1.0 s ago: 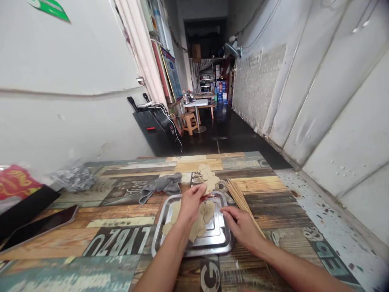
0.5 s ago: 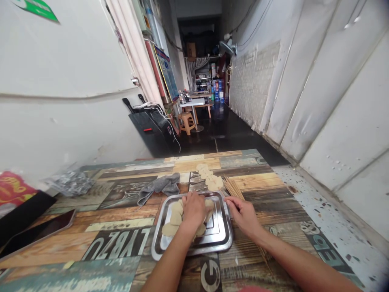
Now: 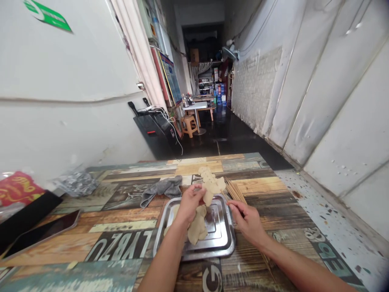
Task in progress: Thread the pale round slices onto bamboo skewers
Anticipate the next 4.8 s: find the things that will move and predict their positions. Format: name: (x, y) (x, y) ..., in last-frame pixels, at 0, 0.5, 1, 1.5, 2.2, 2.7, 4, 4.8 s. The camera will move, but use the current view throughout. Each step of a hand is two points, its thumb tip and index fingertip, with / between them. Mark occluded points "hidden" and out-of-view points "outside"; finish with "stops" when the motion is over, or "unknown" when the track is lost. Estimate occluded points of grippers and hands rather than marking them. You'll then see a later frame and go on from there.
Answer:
bamboo skewer: (222, 192) (208, 201) (207, 203) (207, 203) (206, 204) (205, 205) (207, 202) (207, 201)
pale round slice: (219, 185) (208, 199) (207, 203) (207, 204) (206, 205) (205, 205) (207, 203) (208, 202)
pale round slice: (207, 195) (183, 180) (183, 179) (184, 179) (185, 181) (184, 182) (187, 179) (189, 180)
left hand: (206, 189)/(204, 189) (180, 182)/(177, 179) (177, 180)/(176, 176) (178, 180)/(177, 176) (182, 180)/(180, 177) (182, 182)/(181, 180) (186, 181)/(184, 179) (187, 180)/(185, 179)
right hand: (232, 206)/(226, 205) (225, 217)/(219, 218) (223, 221)/(218, 223) (223, 221)/(218, 223) (223, 221)/(218, 224) (223, 221)/(217, 222) stops

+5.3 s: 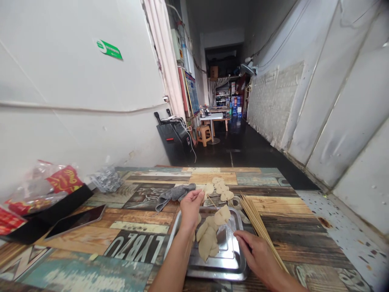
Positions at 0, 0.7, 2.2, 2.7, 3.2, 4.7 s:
bamboo skewer: (222, 216) (228, 214) (230, 210) (213, 195) (217, 199) (229, 221)
pale round slice: (222, 216) (225, 211) (229, 208) (220, 194) (220, 198) (227, 219)
pale round slice: (208, 190) (223, 197) (223, 199) (205, 192) (210, 195) (220, 211)
left hand: (206, 192)/(203, 190) (221, 198)/(222, 196) (225, 204)/(225, 200) (210, 197)/(208, 193) (214, 199)/(211, 195) (205, 230)/(202, 232)
right hand: (239, 239)/(232, 238) (241, 233)/(234, 232) (242, 230)/(235, 227) unknown

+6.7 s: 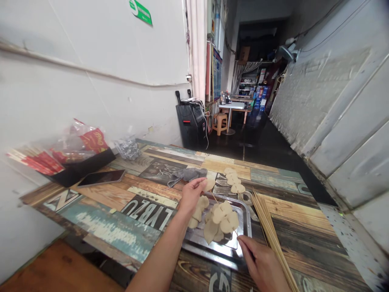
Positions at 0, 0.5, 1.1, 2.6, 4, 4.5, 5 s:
pale round slice: (229, 222) (229, 222) (229, 222) (229, 221) (230, 220) (234, 215) (231, 218)
pale round slice: (222, 212) (222, 212) (221, 213) (222, 210) (224, 210) (228, 205) (225, 207)
pale round slice: (209, 184) (209, 184) (209, 184) (211, 185) (215, 187) (225, 193) (221, 195)
left hand: (208, 181)/(207, 179) (208, 181)/(207, 179) (208, 181)/(207, 179) (210, 183)/(209, 181) (215, 187)/(213, 187) (223, 194)/(219, 192) (221, 191)/(220, 189)
right hand: (241, 243)/(237, 247) (242, 243)/(236, 244) (241, 244)/(235, 244) (242, 244)/(235, 242) (243, 241)/(237, 239) (245, 238)/(238, 236) (243, 238)/(237, 241)

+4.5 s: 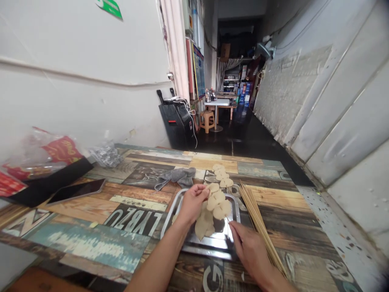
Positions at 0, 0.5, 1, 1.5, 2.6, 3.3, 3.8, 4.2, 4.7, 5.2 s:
left hand: (210, 191)/(207, 189) (208, 188)/(208, 186) (213, 193)/(215, 192) (221, 199)/(224, 199) (216, 195)/(221, 196) (218, 209)/(222, 200) (209, 191)/(210, 185) (213, 192)/(214, 189) (213, 199)/(211, 184) (208, 190)/(211, 186)

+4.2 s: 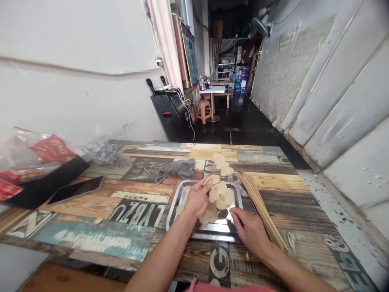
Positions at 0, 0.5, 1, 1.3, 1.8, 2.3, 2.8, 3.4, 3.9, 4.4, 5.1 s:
bamboo skewer: (222, 197) (223, 197) (223, 198) (226, 194) (230, 191) (225, 194) (219, 199) stops
pale round slice: (224, 200) (225, 199) (225, 200) (227, 196) (231, 193) (228, 198) (223, 204) stops
pale round slice: (218, 191) (219, 190) (218, 191) (221, 187) (225, 183) (220, 188) (215, 195) stops
pale round slice: (212, 181) (213, 180) (212, 182) (215, 179) (220, 175) (214, 179) (208, 187) stops
pale round slice: hidden hidden hidden hidden (205, 208) (201, 190) (191, 172) (195, 171) (199, 174) stops
left hand: (214, 180)/(215, 177) (215, 186)/(212, 172) (210, 179)/(211, 174) (207, 181)/(207, 179) (206, 213)/(202, 209) (204, 183)/(197, 187) (195, 175)/(194, 172) (197, 174)/(196, 172) (201, 176)/(202, 173) (197, 173)/(197, 174) (198, 174)/(198, 176)
right hand: (233, 214)/(229, 213) (234, 213)/(230, 211) (234, 214)/(230, 213) (237, 210)/(232, 208) (239, 206)/(235, 203) (237, 212)/(233, 208) (234, 219)/(229, 217) stops

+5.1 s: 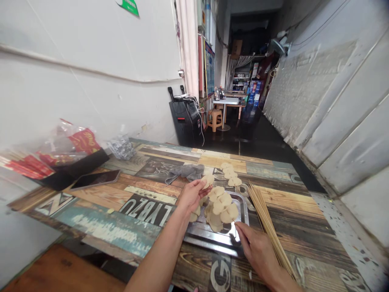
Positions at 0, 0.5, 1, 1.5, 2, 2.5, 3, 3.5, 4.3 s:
bamboo skewer: (226, 208) (225, 209) (225, 208) (225, 209) (225, 208) (227, 206) (224, 208) (225, 207) (233, 200)
pale round slice: (229, 213) (228, 214) (229, 213) (228, 214) (229, 213) (230, 212) (228, 213) (229, 213) (235, 206)
pale round slice: (222, 204) (221, 204) (221, 203) (221, 204) (223, 203) (224, 202) (221, 204) (222, 203) (230, 195)
pale round slice: (216, 195) (215, 195) (215, 194) (215, 195) (217, 193) (219, 191) (216, 195) (217, 195) (225, 185)
pale round slice: (208, 181) (206, 181) (207, 181) (205, 181) (209, 181) (214, 181) (210, 186) (211, 187) (221, 177)
left hand: (207, 180)/(207, 182) (205, 181)/(206, 181) (205, 181)/(206, 181) (204, 180)/(203, 181) (208, 180)/(207, 182) (213, 183)/(211, 185) (212, 182)/(210, 181) (208, 178)/(212, 183) (220, 186)/(226, 187)
right hand: (239, 230)/(233, 227) (240, 231)/(233, 228) (240, 229)/(234, 225) (239, 230)/(233, 226) (240, 229)/(234, 224) (240, 228)/(235, 224) (239, 229)/(233, 227) (240, 227)/(234, 227) (244, 220)/(238, 217)

